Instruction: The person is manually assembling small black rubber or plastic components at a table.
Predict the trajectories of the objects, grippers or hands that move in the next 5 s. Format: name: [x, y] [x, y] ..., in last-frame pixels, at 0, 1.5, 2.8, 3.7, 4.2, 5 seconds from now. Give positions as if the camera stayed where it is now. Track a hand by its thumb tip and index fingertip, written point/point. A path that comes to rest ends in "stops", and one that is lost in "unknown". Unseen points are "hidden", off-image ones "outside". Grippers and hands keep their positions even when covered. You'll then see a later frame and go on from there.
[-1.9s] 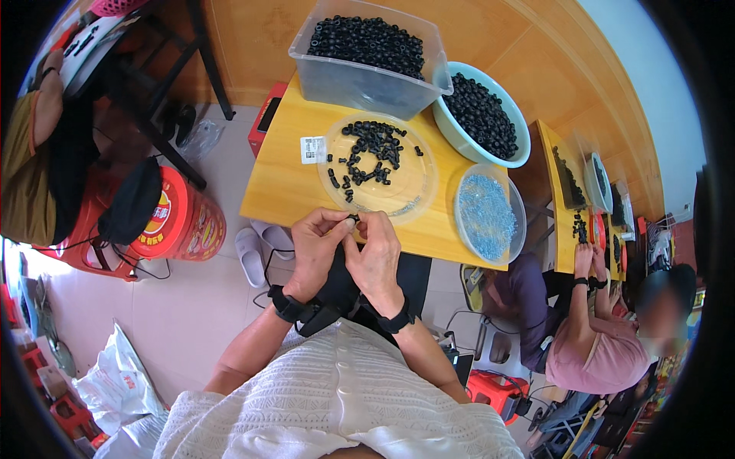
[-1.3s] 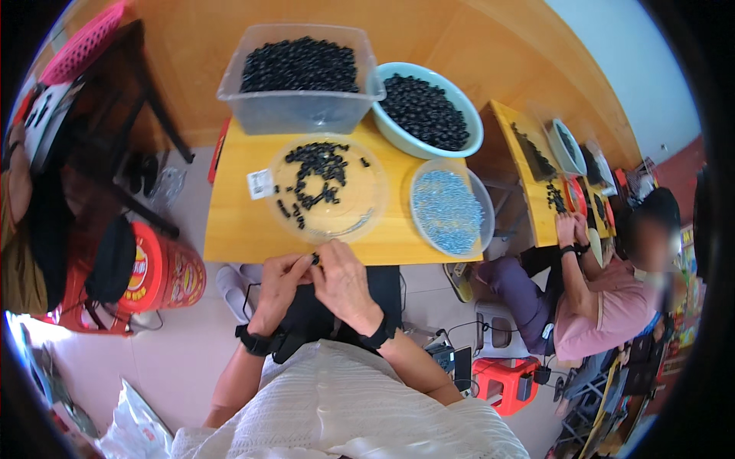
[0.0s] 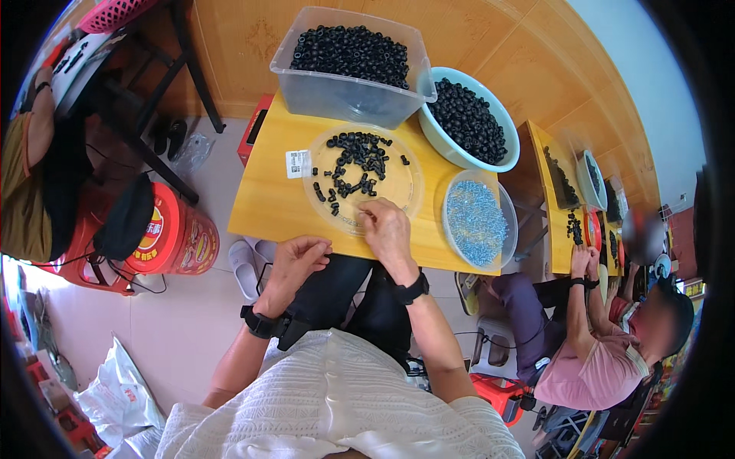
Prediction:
left hand: [322, 243]/[329, 244] [306, 214]/[307, 210] [321, 249]/[325, 241] [318, 252]/[322, 245] stops
right hand: [370, 214]/[366, 206] [355, 163]/[348, 152] [361, 223]/[349, 213] [370, 239]/[355, 231] [380, 210]/[376, 205] [386, 202]/[378, 192]

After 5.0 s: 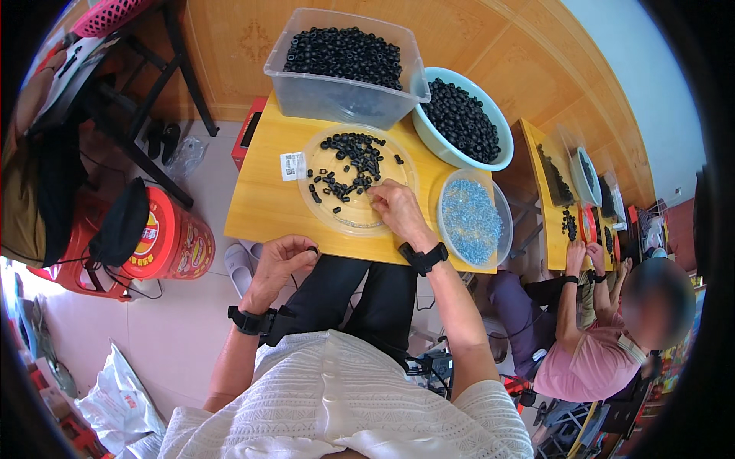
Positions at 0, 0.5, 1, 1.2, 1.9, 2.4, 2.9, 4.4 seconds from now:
small black rounded plastic component: [314, 250] [313, 250] [312, 249] [314, 247] [328, 263] [322, 262] [313, 256] [344, 254]
left hand: [312, 253]/[316, 247] [312, 253]/[316, 247] [311, 251]/[315, 245] [313, 248]/[316, 241] [325, 265]/[328, 253] [317, 266]/[321, 256] [308, 258]/[311, 249] [342, 258]/[344, 249]
right hand: [380, 203]/[373, 192] [375, 200]/[374, 197] [373, 201]/[372, 197] [374, 203]/[372, 198] [335, 265]/[336, 258] [346, 229]/[344, 224] [347, 211]/[336, 203] [354, 251]/[350, 245]

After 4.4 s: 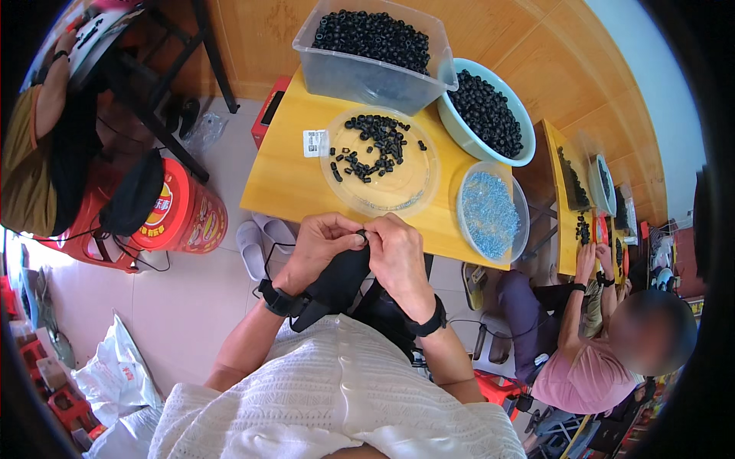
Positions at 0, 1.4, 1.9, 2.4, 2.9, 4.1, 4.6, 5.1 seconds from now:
small black rounded plastic component: hidden hidden hidden hidden hidden hidden [357, 147] [340, 222]
left hand: [359, 240]/[362, 230] [359, 240]/[361, 251] [366, 238]/[366, 253] [351, 233]/[357, 233] [349, 230]/[354, 231] [329, 227]/[333, 222] [327, 226]/[333, 223] [332, 224]/[339, 211]
right hand: [372, 233]/[369, 227] [369, 245]/[378, 238] [374, 248]/[379, 243] [495, 137]/[508, 121] [416, 210]/[414, 206] [367, 154]/[363, 148] [365, 151]/[360, 143] [345, 225]/[337, 220]

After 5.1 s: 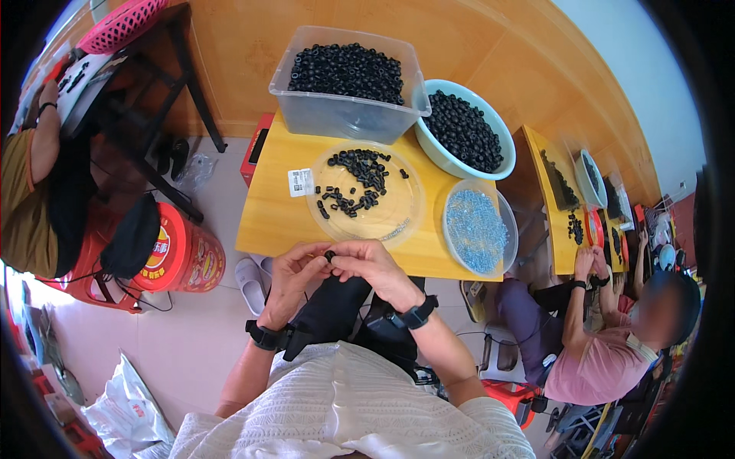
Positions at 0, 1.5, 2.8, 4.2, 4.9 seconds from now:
small black rounded plastic component: [331, 256] [331, 264] [345, 261] [342, 260] [339, 258]
left hand: [323, 259]/[329, 246] [330, 268]/[332, 259] [344, 264]/[346, 256] [341, 264]/[343, 257] [337, 261]/[340, 252]
right hand: [336, 259]/[327, 255] [362, 236]/[351, 234] [376, 241]/[362, 240] [387, 224]/[387, 218] [379, 230]/[377, 224]

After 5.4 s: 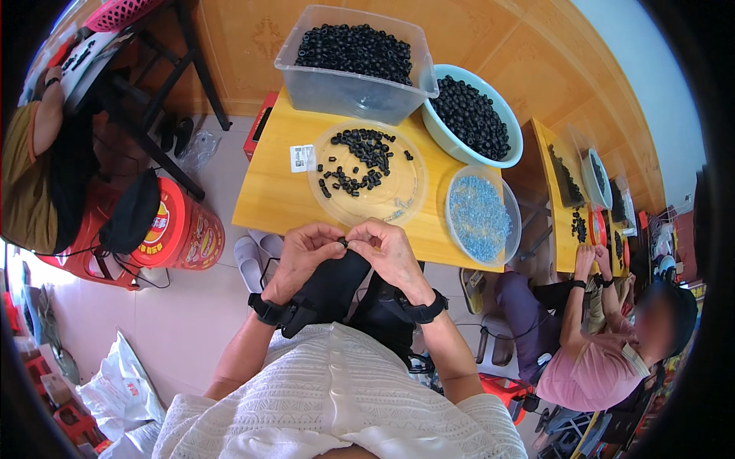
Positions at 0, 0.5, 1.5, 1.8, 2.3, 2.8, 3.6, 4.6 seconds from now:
small black cylindrical insert: hidden hidden [355, 195] [360, 194] [342, 231] [345, 231] hidden hidden
right hand: [352, 244]/[350, 237] [351, 253]/[352, 250] [363, 198]/[361, 190] [364, 199]/[365, 194] [346, 235]/[339, 225] [352, 233]/[346, 225] [347, 236]/[344, 233] [352, 235]/[351, 232]

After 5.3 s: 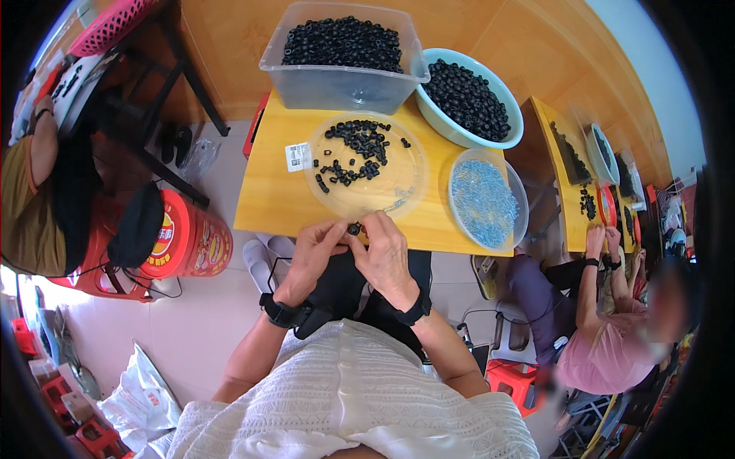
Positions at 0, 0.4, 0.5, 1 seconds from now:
small black rounded plastic component: [354, 228] [364, 233] [364, 233] [425, 168]
left hand: [343, 226]/[352, 234] [359, 232]/[363, 247] [359, 231]/[365, 246] [352, 229]/[357, 226]
right hand: [357, 237]/[364, 226] [367, 241]/[374, 235] [368, 240]/[375, 235] [427, 176]/[433, 171]

